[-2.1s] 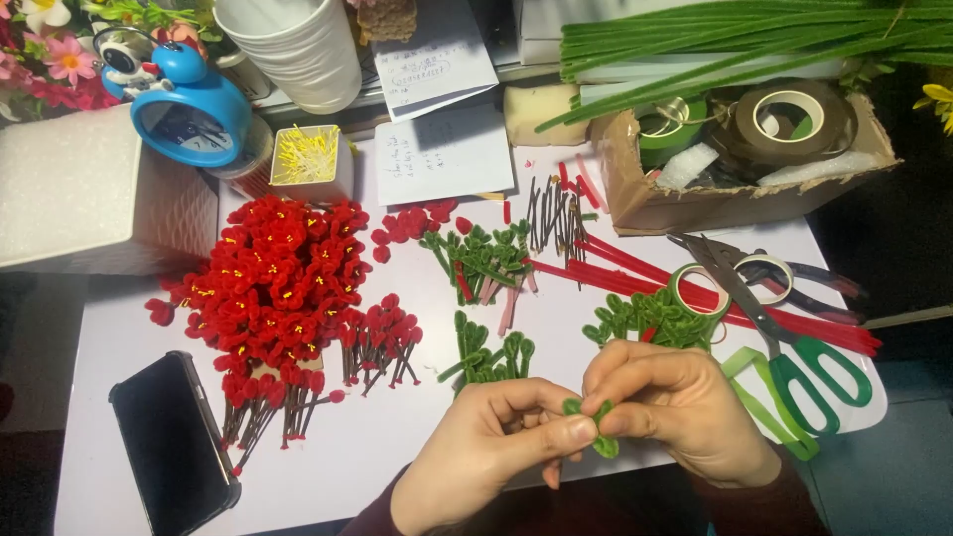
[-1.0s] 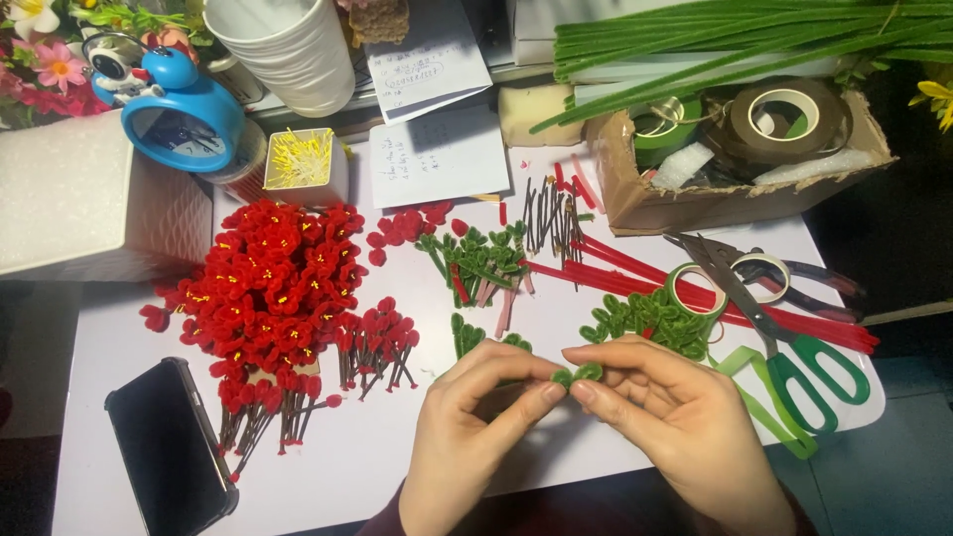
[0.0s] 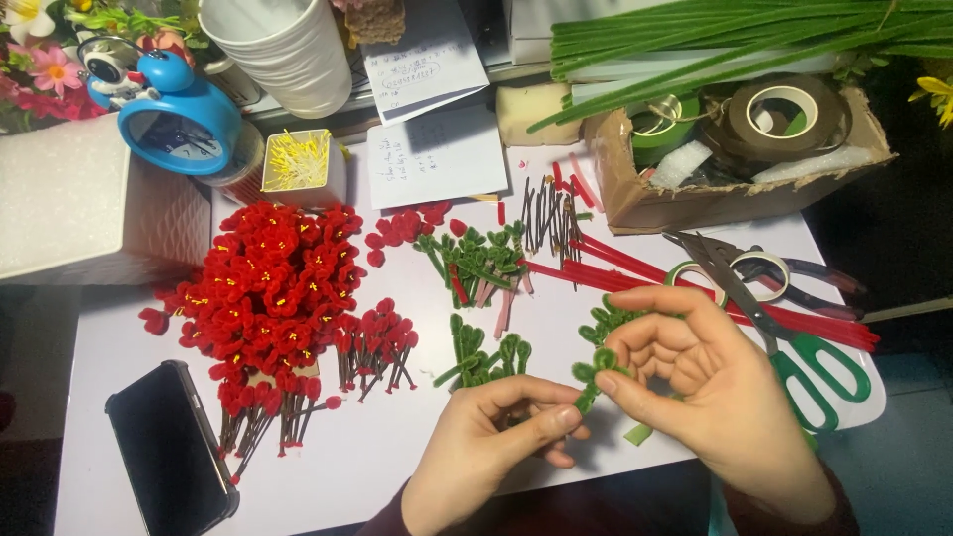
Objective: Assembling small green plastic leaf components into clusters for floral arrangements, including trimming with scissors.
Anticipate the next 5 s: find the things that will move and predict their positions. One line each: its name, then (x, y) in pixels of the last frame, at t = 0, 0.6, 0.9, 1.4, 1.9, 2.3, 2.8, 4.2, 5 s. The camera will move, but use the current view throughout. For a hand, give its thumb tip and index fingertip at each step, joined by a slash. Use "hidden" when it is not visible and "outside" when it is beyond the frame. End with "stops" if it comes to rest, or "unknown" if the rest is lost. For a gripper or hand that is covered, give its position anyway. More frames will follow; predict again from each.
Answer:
green-handled scissors: (773, 331) (773, 331) (773, 331) (781, 332) (852, 375) (628, 426) (617, 438) (753, 317) (763, 324)
green pipe-cleaner three-leaf sprig: (597, 372) (593, 330) (584, 318) (583, 308) (567, 294) (596, 318) (621, 358) hidden (522, 328)
short green pipe-cleaner piece: hidden hidden hidden hidden hidden hidden (526, 399) (570, 375) (496, 362)
left hand: (571, 417)/(582, 403) (575, 390)/(583, 389) (568, 377)/(575, 377) (565, 368)/(575, 372) (546, 356)/(555, 360) (549, 370)/(558, 378) (566, 395)/(566, 403) (592, 375)/(593, 369) (548, 354)/(565, 350)
right hand: (601, 388)/(614, 306) (798, 337)/(811, 313) (819, 386)/(838, 362) (821, 377)/(839, 357) (823, 446)/(764, 431) (648, 515)/(652, 484) (614, 508)/(649, 488) (725, 368)/(741, 353) (595, 401)/(599, 428)

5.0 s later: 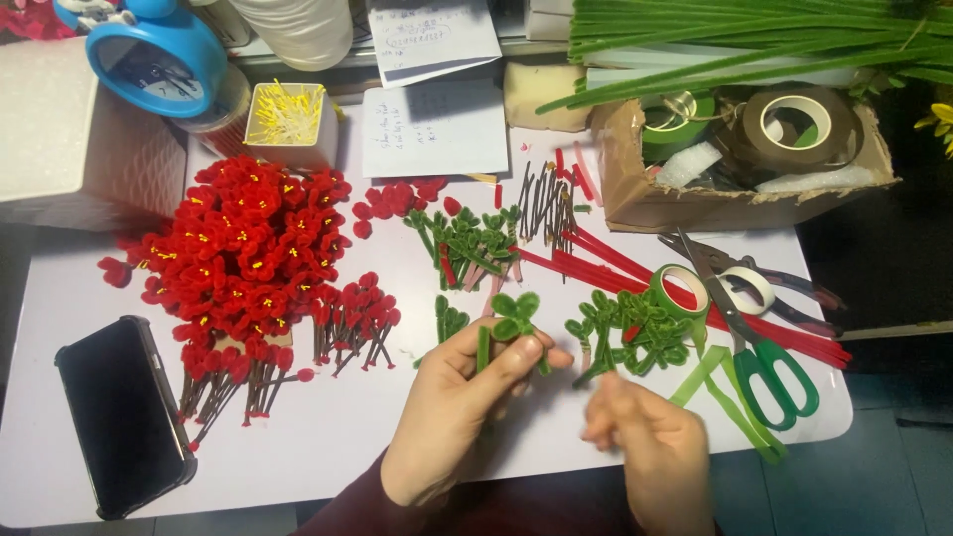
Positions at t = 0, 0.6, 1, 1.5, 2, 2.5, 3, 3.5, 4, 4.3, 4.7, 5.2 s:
green pipe-cleaner three-leaf sprig: (515, 317) (590, 355) (590, 370) (605, 406) (595, 411) (585, 417) (598, 452) (598, 410) (608, 376) (613, 356) stops
short green pipe-cleaner piece: (484, 350) (511, 392) (500, 385) (497, 396) (495, 407) (510, 441) (519, 452) (523, 447) (539, 395) (541, 395) (540, 395) (532, 379)
left hand: (540, 347)/(556, 344) (573, 411)/(556, 383) (555, 386)/(561, 397) (548, 402)/(559, 385) (543, 426)/(539, 426) (542, 427)/(549, 416) (549, 441)/(540, 435) (582, 434)/(570, 436) (605, 396)/(610, 408) (605, 396)/(603, 407) (600, 389)/(599, 399) (595, 395)/(592, 336)
right hand: (579, 397)/(579, 425) (582, 371)/(577, 368) (567, 386)/(564, 389) (616, 367)/(567, 439) (557, 435)/(556, 420) (577, 443)/(570, 399) (563, 437)/(574, 447) (608, 401)/(602, 400) (624, 358)/(609, 369) (608, 355)/(611, 364) (604, 360)/(604, 373) (693, 304)/(688, 282)

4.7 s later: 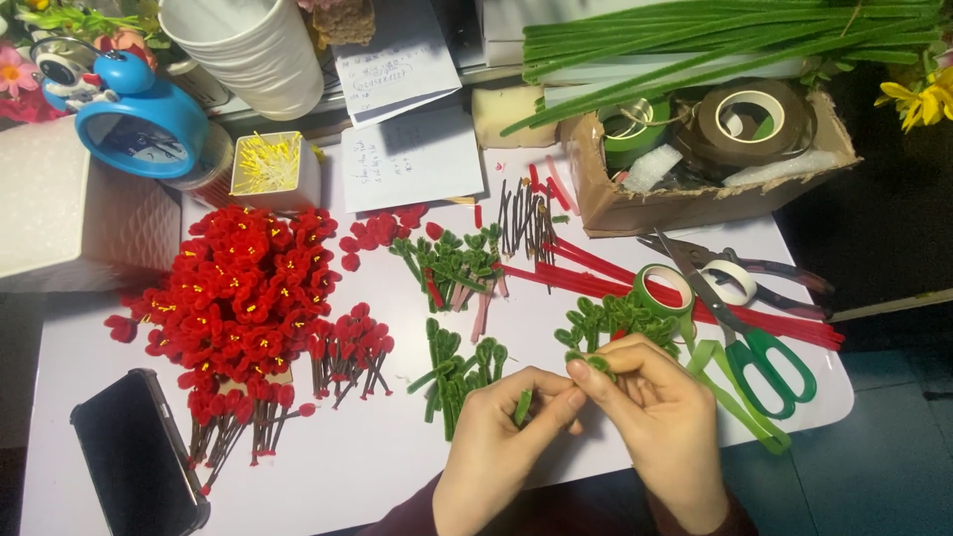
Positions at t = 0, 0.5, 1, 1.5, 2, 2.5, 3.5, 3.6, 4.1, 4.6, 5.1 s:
short green pipe-cleaner piece: (523, 406) (514, 391) (540, 377) (556, 428) (530, 389) (524, 383) (525, 396) (527, 395) (545, 397) (550, 389) (552, 382)
left hand: (580, 395)/(581, 405) (573, 402)/(569, 343) (496, 339)/(530, 295) (501, 369)/(528, 350) (528, 372)/(525, 370) (520, 378)/(528, 361) (529, 379)/(526, 389) (532, 379)/(528, 388) (541, 412)/(548, 420) (541, 404)/(534, 406) (539, 391)/(538, 387)
right hand: (580, 366)/(582, 379) (660, 302)/(657, 281) (530, 394)/(531, 390) (544, 413)/(543, 410) (527, 417)/(537, 412) (526, 414)/(535, 403) (551, 384)/(553, 399) (552, 383)/(558, 399) (553, 403)/(557, 405) (567, 403)/(553, 367) (558, 399)/(561, 352)

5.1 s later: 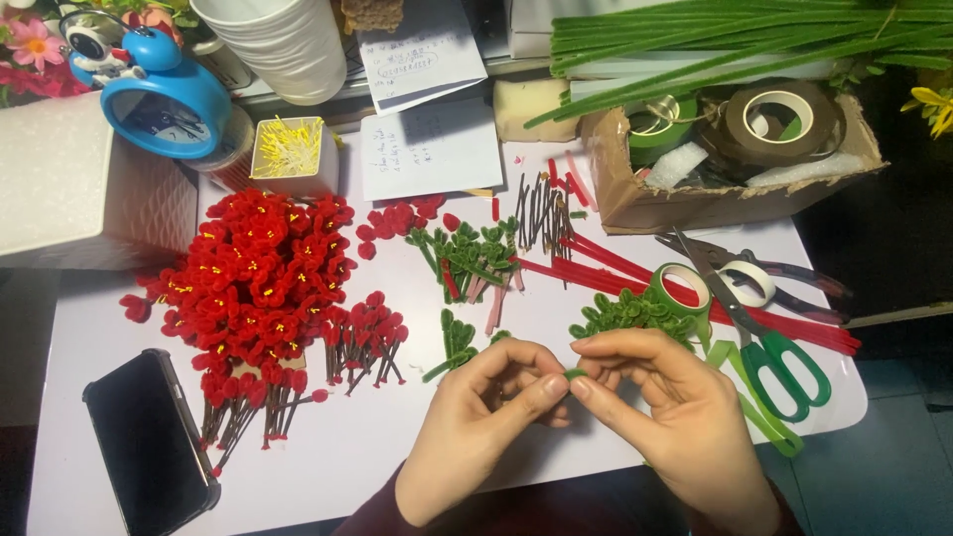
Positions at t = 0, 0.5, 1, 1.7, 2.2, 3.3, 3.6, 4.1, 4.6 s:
short green pipe-cleaner piece: (573, 377) (563, 406) (577, 388) (574, 371) (572, 370) (574, 382) (577, 423) (594, 533) (586, 474)
left hand: (562, 385)/(560, 381) (558, 387)/(580, 396) (571, 409)/(575, 410) (567, 391)/(564, 383) (561, 382)/(555, 384) (564, 403)/(568, 398) (569, 432)/(574, 438) (581, 522)/(595, 514) (585, 493)/(586, 483)
right hand: (579, 393)/(583, 347) (582, 393)/(598, 339) (582, 398)/(600, 356) (580, 385)/(604, 355) (586, 377)/(649, 368) (599, 380)/(618, 354) (606, 425)/(578, 404) (646, 527)/(614, 512) (606, 487)/(608, 472)

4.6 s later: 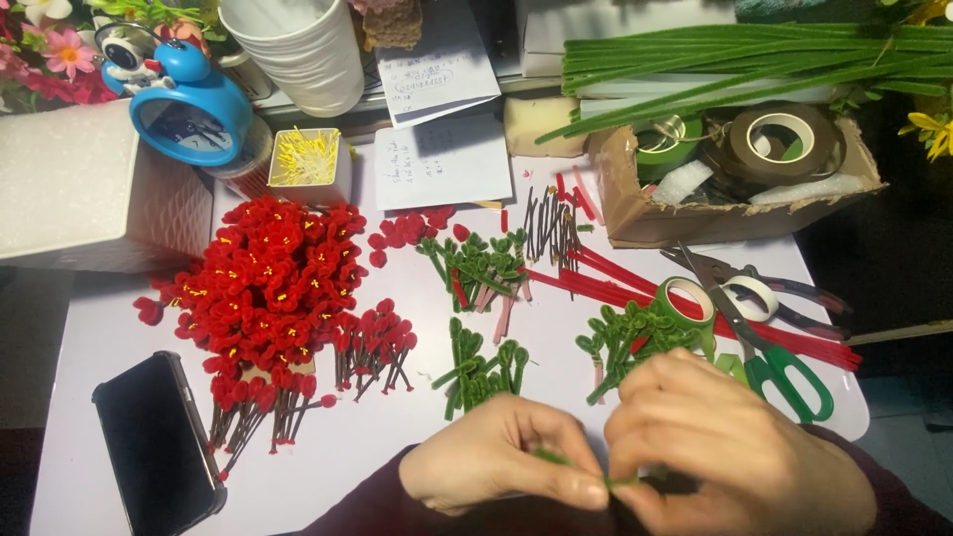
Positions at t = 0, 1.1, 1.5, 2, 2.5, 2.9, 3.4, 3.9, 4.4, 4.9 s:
short green pipe-cleaner piece: (596, 476) (576, 417) (549, 411) (570, 429) (566, 409) (568, 393) (567, 398) (554, 392) (559, 399) (577, 430)
left hand: (594, 496)/(595, 486) (562, 417)/(571, 402) (564, 414)/(564, 411) (558, 430)/(559, 432) (562, 421)/(561, 414) (563, 414)/(574, 412) (565, 416)/(568, 423) (550, 407)/(549, 414) (554, 413)/(551, 428) (565, 443)/(566, 461)
right hand: (617, 488)/(618, 474) (580, 417)/(590, 418) (577, 419)/(591, 416) (578, 431)/(577, 416) (571, 411)/(585, 417) (574, 390)/(579, 405) (571, 396)/(581, 407) (578, 392)/(564, 401) (567, 403)/(575, 419) (579, 450)/(556, 423)

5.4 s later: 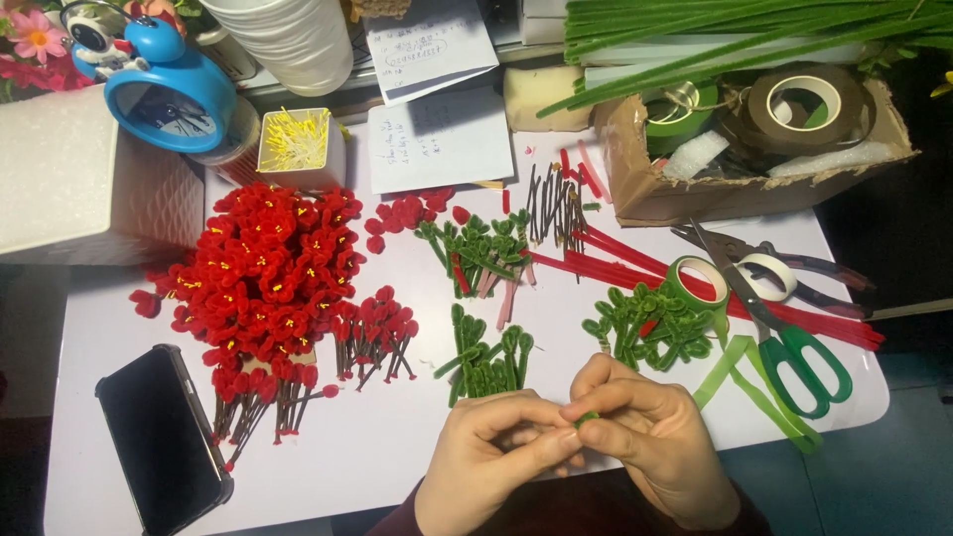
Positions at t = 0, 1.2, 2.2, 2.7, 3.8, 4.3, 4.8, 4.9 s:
short green pipe-cleaner piece: (587, 420) hidden (577, 408) (578, 420) (523, 355) (526, 338) stops
left hand: (576, 440)/(578, 437) (566, 427)/(575, 425) (567, 424)/(570, 441) (555, 437)/(570, 446) (447, 379)/(441, 379) (474, 373)/(469, 354) (467, 365)/(462, 352) (463, 366)/(458, 353)
right hand: (582, 432)/(569, 414) (571, 407)/(562, 414) (575, 418)/(559, 407) (571, 427)/(564, 414) (539, 383)/(523, 370) (504, 386)/(510, 363) (548, 365)/(544, 361) (578, 367)/(568, 356)

